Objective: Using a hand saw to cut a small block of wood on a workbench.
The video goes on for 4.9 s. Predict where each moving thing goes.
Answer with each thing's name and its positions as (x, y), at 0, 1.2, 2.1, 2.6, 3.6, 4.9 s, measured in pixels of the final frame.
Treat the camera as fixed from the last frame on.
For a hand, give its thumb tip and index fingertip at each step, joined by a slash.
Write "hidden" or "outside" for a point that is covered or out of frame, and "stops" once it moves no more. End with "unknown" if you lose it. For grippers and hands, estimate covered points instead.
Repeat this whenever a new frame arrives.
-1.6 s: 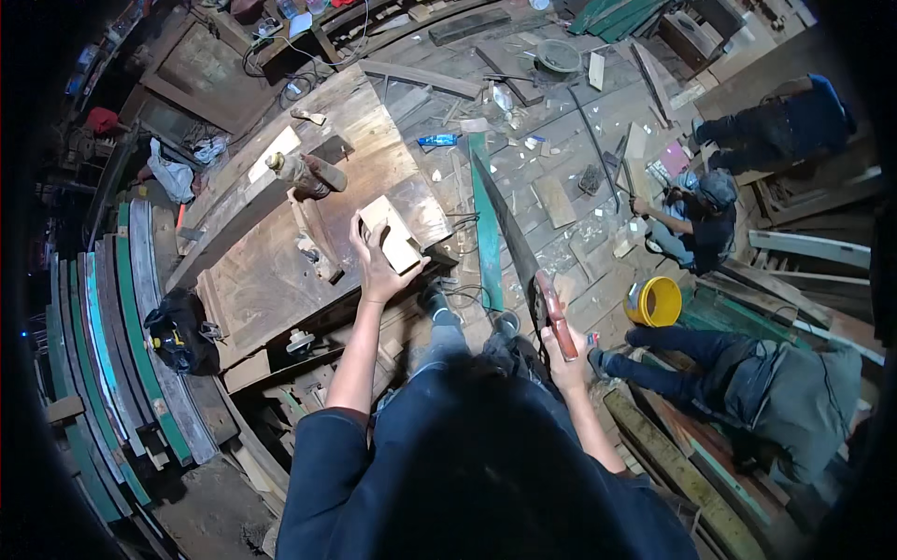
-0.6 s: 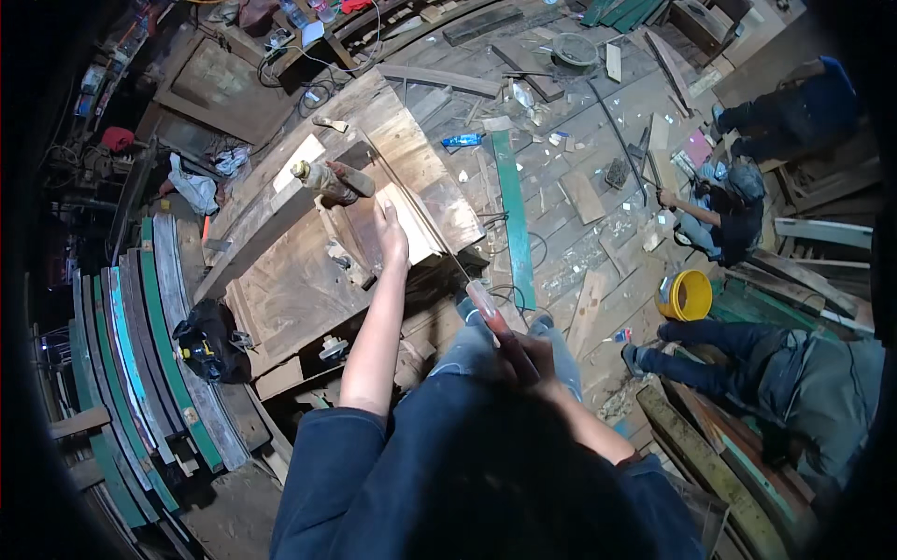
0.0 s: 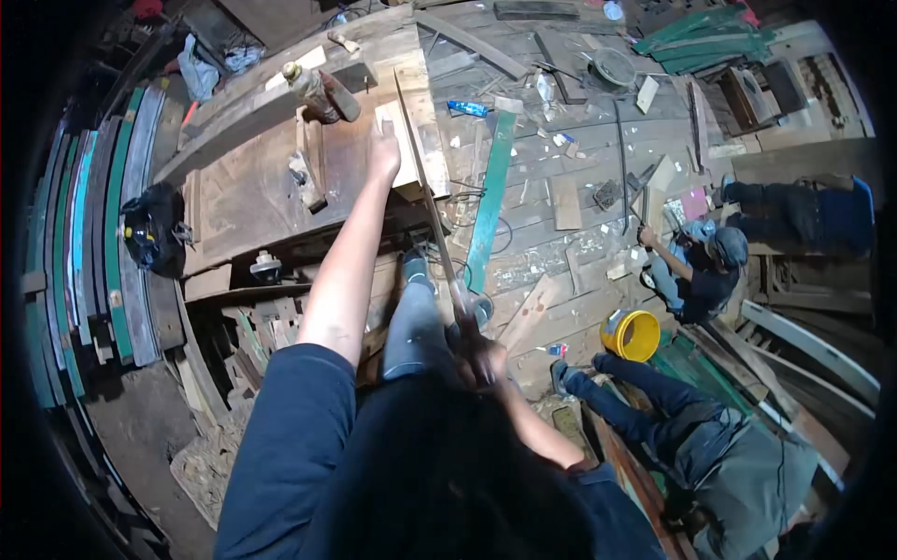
hand saw with red handle: (440, 241) (408, 170) (428, 248) (416, 203) (413, 202) (406, 164)
right hand: (458, 354)/(465, 355) (410, 258)/(422, 260) (451, 370)/(456, 370) (429, 315)/(435, 308) (431, 312)/(436, 309) (406, 268)/(412, 265)

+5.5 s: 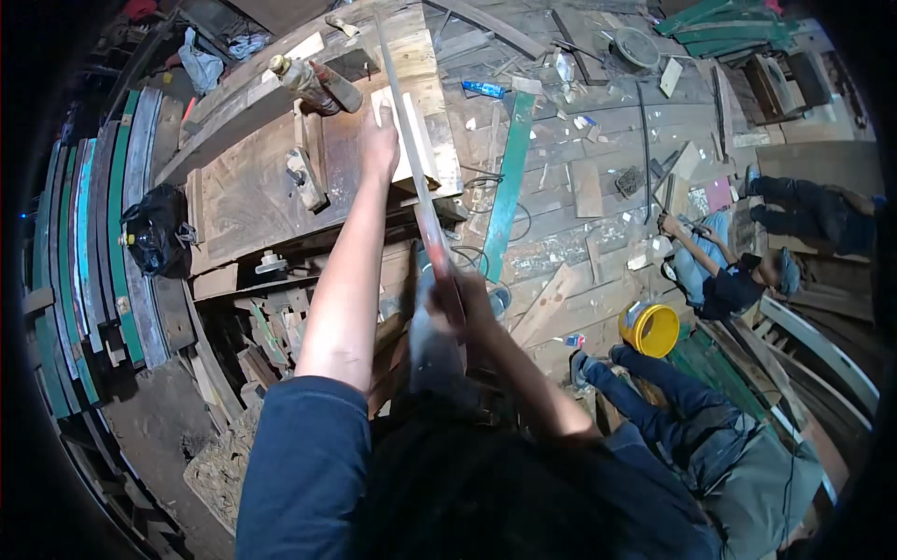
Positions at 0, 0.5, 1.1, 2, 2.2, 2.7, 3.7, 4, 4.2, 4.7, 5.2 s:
hand saw with red handle: (421, 182) (431, 224) (438, 216) (429, 218) (442, 242) (439, 259) (422, 207) (438, 225) (399, 104) (565, 280) (593, 307)
small pale wooden block: (404, 139) (396, 138) (405, 129) (395, 137) (400, 133) (383, 137) (392, 139) (399, 135) (404, 128) (383, 152) (369, 123)
left hand: (386, 103)/(378, 101) (387, 104)/(382, 98) (383, 105)/(378, 102) (389, 104)/(381, 99) (386, 105)/(381, 98) (371, 102)/(369, 99) (389, 106)/(377, 99) (392, 101)/(383, 100) (402, 103)/(400, 106) (365, 124)/(345, 121) (384, 129)/(346, 110)
right hand: (431, 291)/(433, 292) (447, 335)/(450, 331) (448, 352)/(451, 347) (440, 326)/(446, 324) (468, 391)/(473, 397) (462, 399)/(464, 404) (429, 293)/(440, 297) (443, 325)/(451, 323) (406, 173)/(420, 178) (559, 346)/(564, 348) (585, 356)/(590, 350)

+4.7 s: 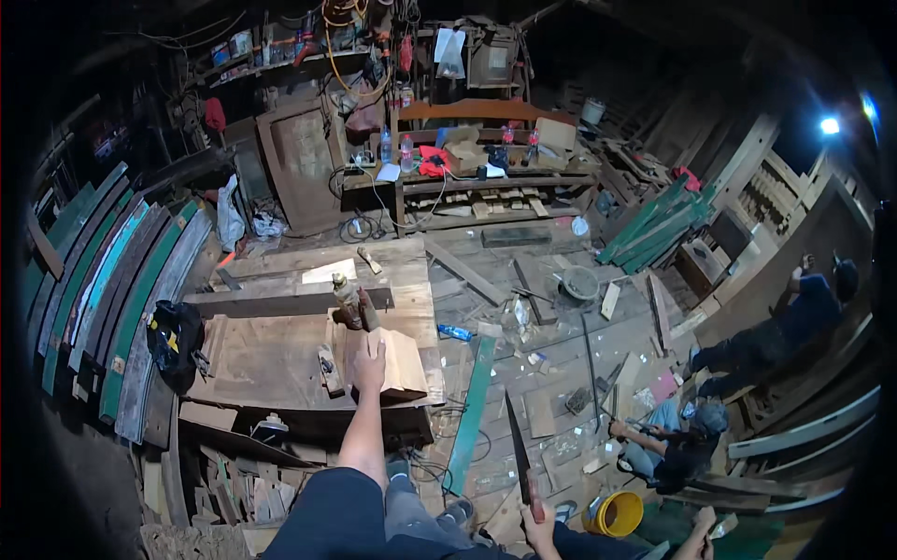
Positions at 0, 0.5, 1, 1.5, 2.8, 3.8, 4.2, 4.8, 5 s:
hand saw with red handle: (521, 459) (547, 483) (549, 488) (548, 482) (456, 294) (477, 377) (499, 401) (502, 420) (482, 408)
small pale wooden block: (398, 364) (403, 341) (402, 373) (404, 379) (407, 356) stops
left hand: (383, 342)/(366, 336) (401, 349)/(379, 329) (395, 378)/(375, 349) (396, 352)/(379, 338) (410, 296)/(435, 295) (443, 365)/(454, 364) (460, 388)/(474, 388) (378, 342)/(384, 334) (381, 332)/(383, 326)
right hand: (521, 506)/(526, 508) (546, 520)/(550, 518) (549, 508)/(548, 506) (545, 502)/(545, 504) (481, 425)/(487, 427) (567, 460)/(539, 481) (576, 481)/(556, 493) (550, 484)/(539, 447) (533, 472)/(516, 439)

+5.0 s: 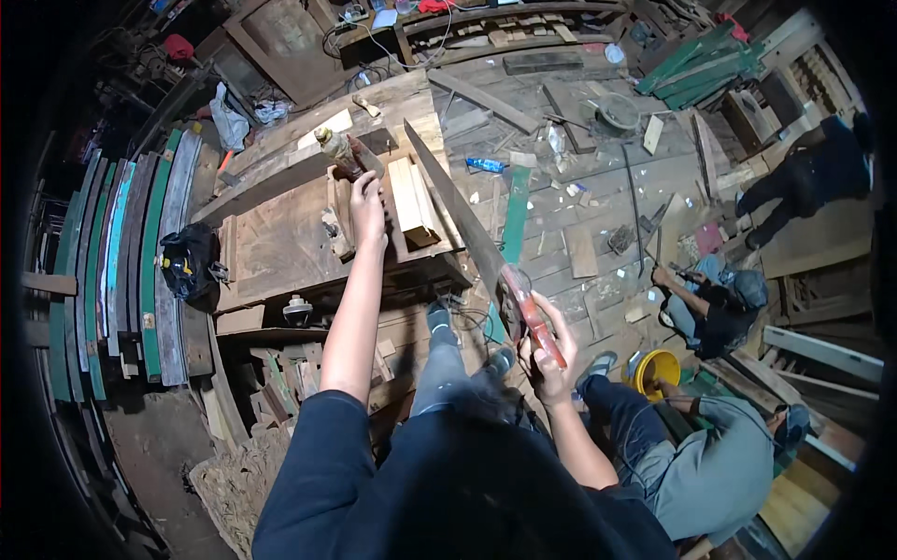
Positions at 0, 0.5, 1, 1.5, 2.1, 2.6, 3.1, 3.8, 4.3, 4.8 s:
hand saw with red handle: (488, 260) (449, 249) (429, 248) (414, 236) (396, 210) (404, 226) (405, 222) (412, 235) (402, 200) (416, 216)
left hand: (376, 181)/(378, 174) (400, 168)/(389, 157) (405, 174)/(395, 163) (411, 173)/(402, 164) stops
right hand: (549, 352)/(536, 298) (477, 334)/(491, 287) (448, 358)/(476, 298) (421, 328)/(448, 272) (401, 288)/(422, 227) (410, 310)/(433, 257) (419, 302)/(428, 242) (418, 321)/(432, 259) (410, 267)/(423, 231) (437, 297)/(443, 241)

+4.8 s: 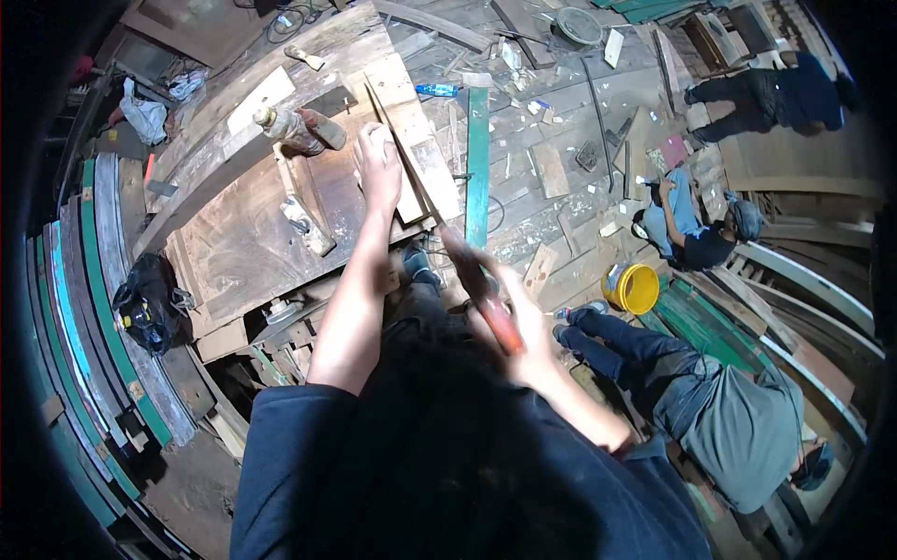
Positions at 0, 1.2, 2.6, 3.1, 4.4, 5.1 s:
hand saw with red handle: (437, 220) (423, 211) hidden (554, 306) (534, 330) (543, 278)
right hand: (483, 316)/(482, 253) (459, 298)/(458, 238) (540, 388)/(542, 389) (562, 334)/(583, 325) (543, 343)/(543, 356) (547, 340)/(553, 359)

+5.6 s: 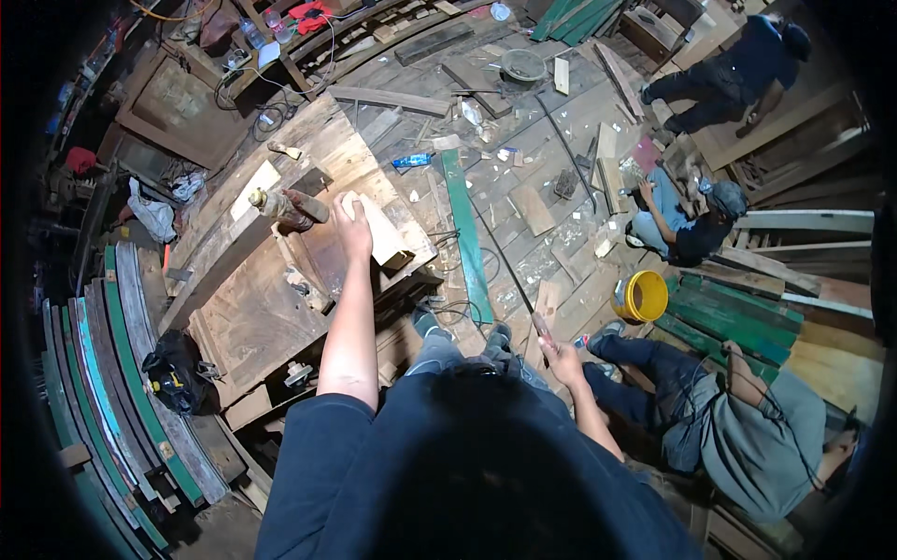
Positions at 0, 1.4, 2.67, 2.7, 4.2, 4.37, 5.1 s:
hand saw with red handle: (524, 297) (419, 274) (411, 280) (414, 278) (401, 254) (381, 226) (384, 234)
right hand: (541, 342)/(548, 360) (465, 326)/(479, 354) (455, 331)/(471, 332) (455, 331)/(472, 325) (450, 310)/(446, 285) (428, 276)/(424, 253) (427, 283)/(424, 259)

